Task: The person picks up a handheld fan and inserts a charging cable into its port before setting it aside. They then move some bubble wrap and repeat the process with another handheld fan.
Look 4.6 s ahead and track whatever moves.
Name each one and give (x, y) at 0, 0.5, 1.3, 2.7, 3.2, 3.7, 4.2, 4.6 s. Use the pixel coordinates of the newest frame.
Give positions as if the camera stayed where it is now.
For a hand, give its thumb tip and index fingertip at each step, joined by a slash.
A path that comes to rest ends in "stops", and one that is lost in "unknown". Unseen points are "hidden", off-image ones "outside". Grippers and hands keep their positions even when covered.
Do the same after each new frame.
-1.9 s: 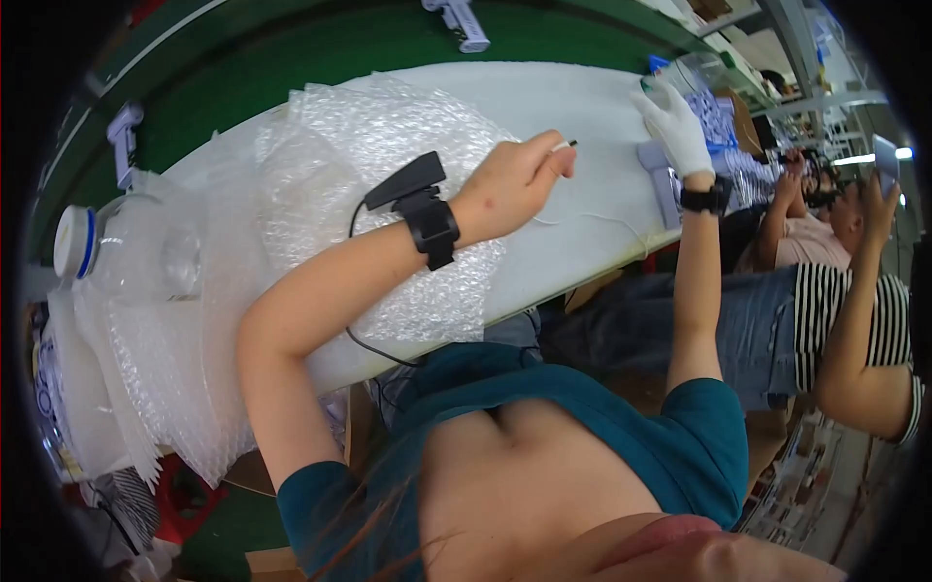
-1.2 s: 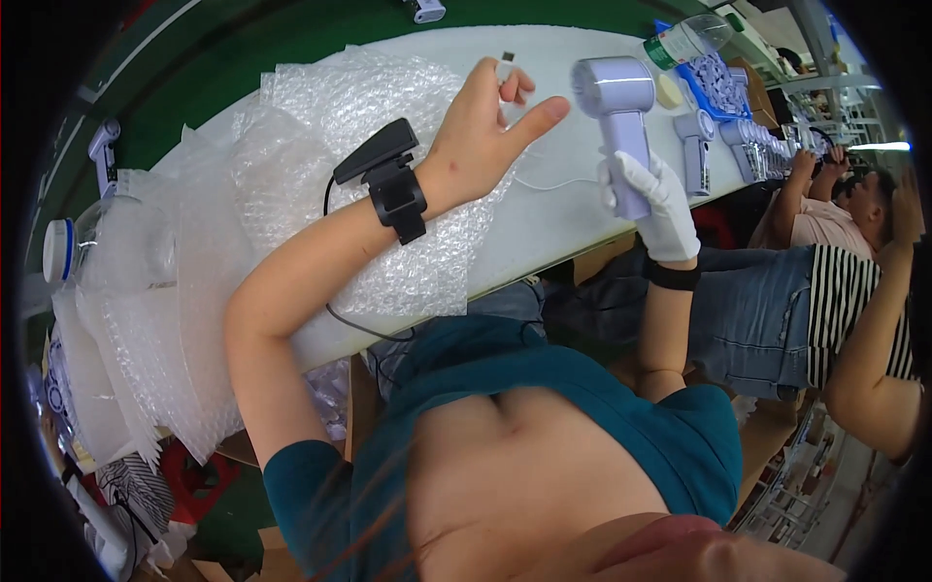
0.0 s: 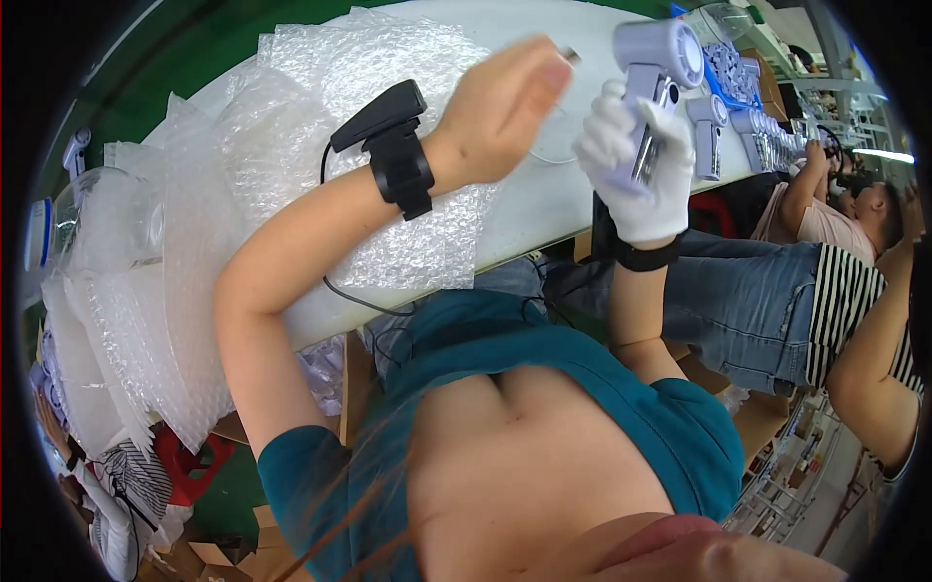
white charging cable: (565, 58) (586, 134) (578, 119) (583, 139) (509, 46) (530, 37) (521, 45) (576, 103)
lavender handheld fan: (651, 95) (633, 95) (649, 80) outside stops
lavender handheld fan: (708, 131) (708, 131) (708, 131) (700, 117) (598, 102) (606, 108) (602, 94) (647, 89)
left hand: (573, 85)/(554, 80) (598, 145)/(570, 158) (590, 136)/(572, 154) (582, 153)/(558, 160) (588, 113)/(539, 60) (601, 93)/(567, 47) (526, 55)/(531, 78) (577, 113)/(557, 136)
right hand: (637, 112)/(619, 107) (639, 83)/(630, 91) (610, 72)/(620, 66) (686, 126)/(697, 128) (580, 127)/(574, 105) (636, 104)/(593, 156) (578, 113)/(550, 105) (640, 81)/(620, 73)

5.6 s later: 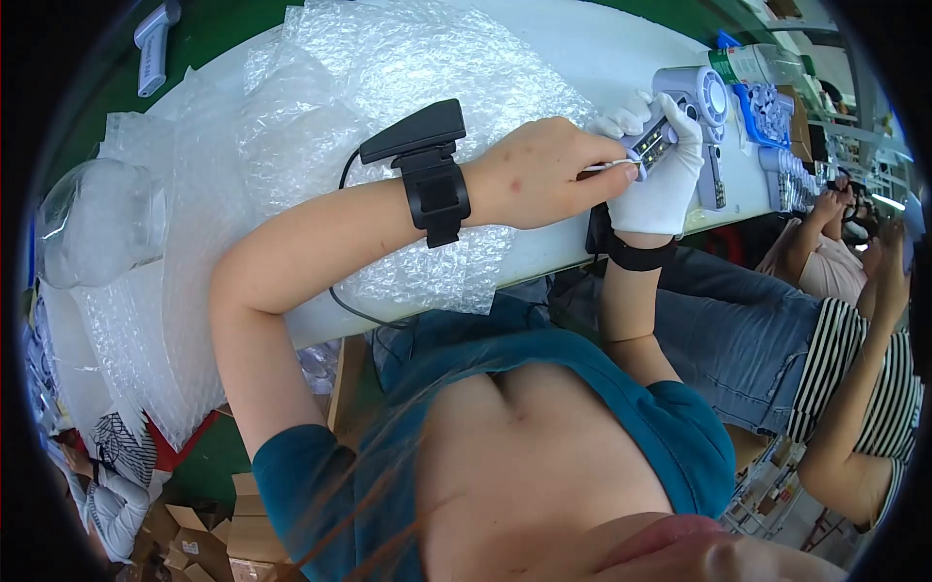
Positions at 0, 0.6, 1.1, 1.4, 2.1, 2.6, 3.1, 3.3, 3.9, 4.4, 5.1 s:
white charging cable: (615, 164) (615, 169) (622, 171) (630, 156) (622, 158) (627, 170) (630, 179) (627, 170) (633, 186) (642, 202) (631, 370)
lavender handheld fan: (673, 124) (655, 118) (667, 126) (692, 144) (714, 156) (728, 185) (754, 204) (733, 174) (656, 92) (628, 89) (634, 94)
left hand: (629, 177)/(603, 178) (627, 184)/(598, 182) (630, 185)/(603, 183) (639, 171)/(597, 180) (636, 173)/(586, 179) (635, 182)/(611, 203) (658, 200)/(633, 217) (655, 187)/(638, 207) (662, 207)/(631, 211) (667, 261)/(639, 235) (612, 467)/(640, 380)
right hand: (675, 109)/(655, 107) (663, 106)/(648, 112) (671, 113)/(655, 114) (689, 124)/(676, 120) (685, 129)/(681, 121) (672, 139)/(686, 126) (706, 150)/(721, 125) (704, 133)/(717, 104) (648, 112)/(661, 104) (609, 102)/(643, 98) (602, 106)/(634, 97)

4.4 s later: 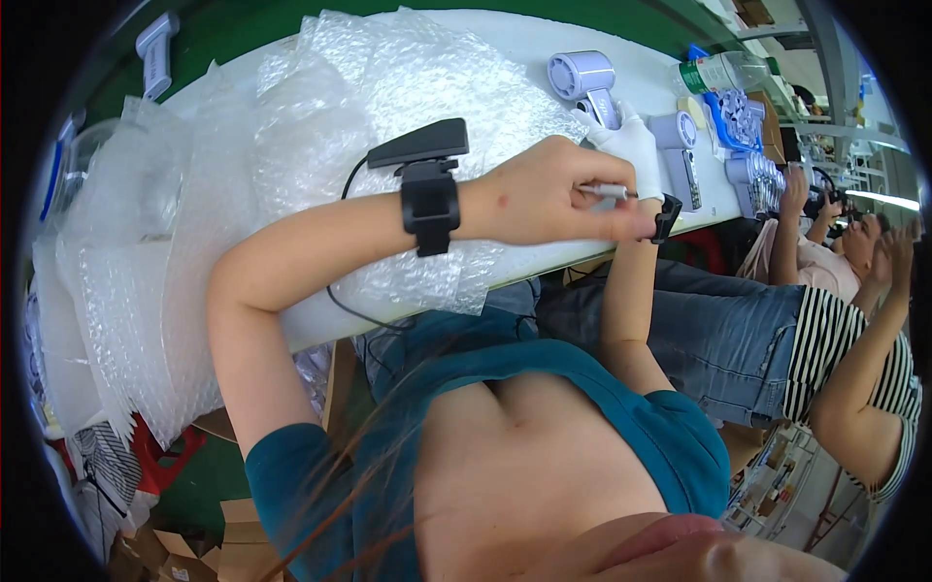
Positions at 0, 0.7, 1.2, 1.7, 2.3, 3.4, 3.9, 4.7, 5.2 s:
white charging cable: (612, 191) (620, 328) (607, 327) (603, 332) (614, 315) (616, 329) (635, 342) (626, 348) (643, 349)
lavender handheld fan: (679, 154) (679, 154) (672, 150) (665, 154) (655, 157) (703, 150) (700, 156) (696, 158) (686, 155)
left hand: (640, 240)/(611, 222) (617, 422)/(630, 333) (624, 414)/(617, 327) (605, 427)/(599, 340) (624, 423)/(619, 322) (612, 448)/(623, 339) (639, 447)/(618, 353) (618, 458)/(605, 360) (627, 455)/(617, 360)
right hand: (577, 116)/(608, 112) (571, 119)/(599, 111) (642, 122)/(668, 120) (650, 158)/(672, 164) (643, 162)/(658, 164) (740, 178)/(714, 124) (739, 178)/(709, 132) (736, 180)/(702, 129) (718, 165)/(681, 131)

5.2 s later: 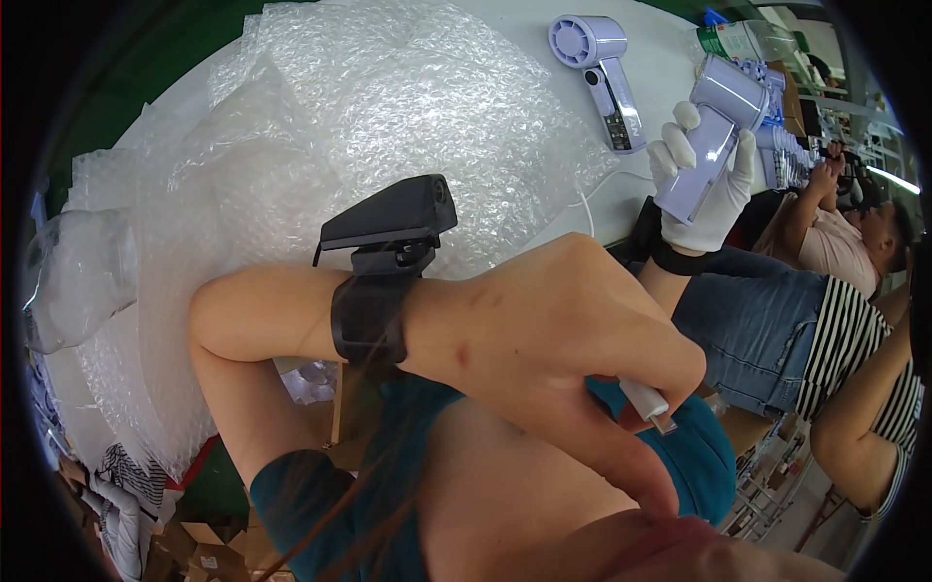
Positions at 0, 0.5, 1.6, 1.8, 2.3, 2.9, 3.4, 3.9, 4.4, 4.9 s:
white charging cable: (647, 400) (643, 373) (623, 384) (608, 389) (620, 389) (624, 415) (618, 410) (580, 216) (583, 217) (645, 217)
lavender handheld fan: (714, 134) (702, 130) (678, 131) (672, 131) (678, 132) (673, 130) (671, 132) (671, 136) (670, 135) (692, 140)
left hand: (612, 519)/(613, 414) (595, 515)/(618, 385) (614, 484)/(599, 381) (604, 504)/(599, 387) (621, 500)/(609, 383) (618, 496)/(601, 393) (611, 500)/(591, 395) (611, 387)/(570, 359) (615, 371)/(582, 350) (649, 237)/(667, 245)
right hand: (750, 142)/(705, 101) (737, 133)/(694, 99) (709, 128)/(670, 99) (705, 128)/(666, 99) (709, 129)/(670, 100) (705, 126)/(665, 100) (701, 125)/(661, 102) (699, 125)/(662, 104) (699, 123)/(656, 106) (726, 125)/(663, 95)

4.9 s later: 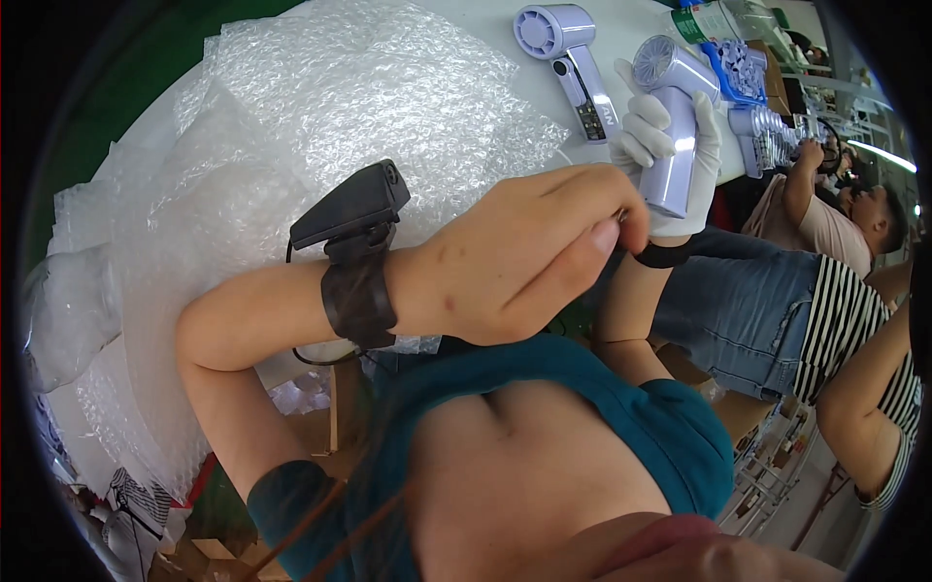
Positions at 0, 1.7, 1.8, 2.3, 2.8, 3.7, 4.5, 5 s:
white charging cable: (619, 217) (618, 256) (615, 251) (605, 231) (600, 226) (603, 215) (607, 180) (601, 171)
lavender handheld fan: (671, 119) (676, 150) (663, 140) (607, 123) (656, 140) (687, 137) (683, 124) (686, 124)
left hand: (623, 240)/(645, 244) (609, 264)/(566, 258) (605, 259)/(563, 253) (597, 246)/(557, 241) (601, 236)/(560, 231) (605, 229)/(559, 228) (593, 200)/(564, 193) (594, 186)/(567, 179)
right hand: (708, 103)/(638, 74) (727, 120)/(672, 97) (711, 111)/(658, 93) (630, 96)/(579, 93) (694, 112)/(654, 107) (705, 108)/(683, 98) (701, 96)/(674, 96) unknown

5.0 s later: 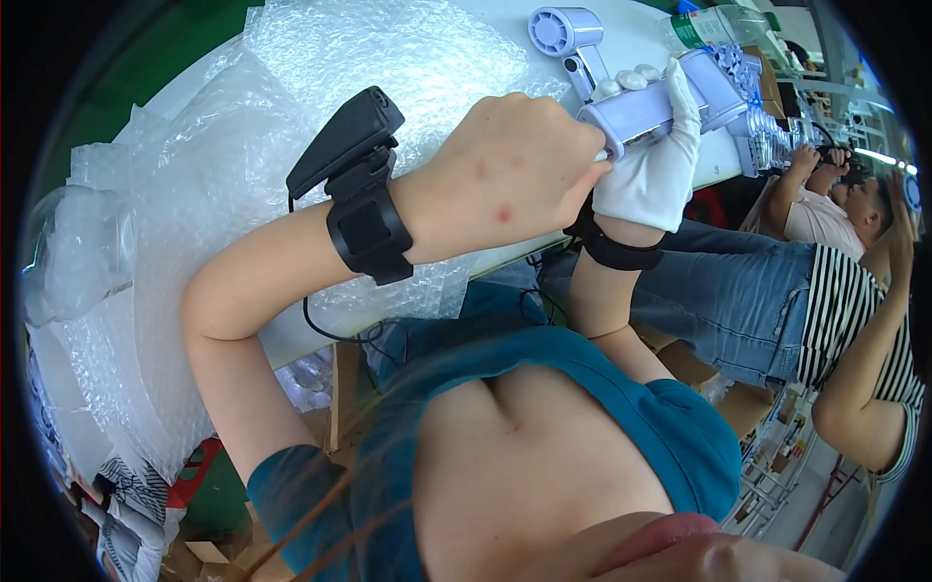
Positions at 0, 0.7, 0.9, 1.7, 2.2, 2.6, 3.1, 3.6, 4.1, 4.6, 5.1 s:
white charging cable: (600, 156) (597, 157) (602, 157) (583, 144) (584, 134) (587, 121) (588, 128) (600, 276) (594, 282) (592, 228) (569, 176)
lavender handheld fan: (676, 114) (680, 113) (682, 107) (674, 108) (670, 93) (671, 73) (660, 58) (720, 130) (818, 270) (773, 162) (711, 132)
left hand: (594, 169)/(569, 164) (609, 179)/(572, 170) (615, 177)/(581, 167) (610, 163)/(570, 158) (597, 151)/(573, 155) (588, 137)/(582, 140) (583, 146)/(572, 153) (576, 288)/(562, 273) (575, 293)/(563, 276) (596, 266)/(577, 226) (603, 241)/(567, 180)

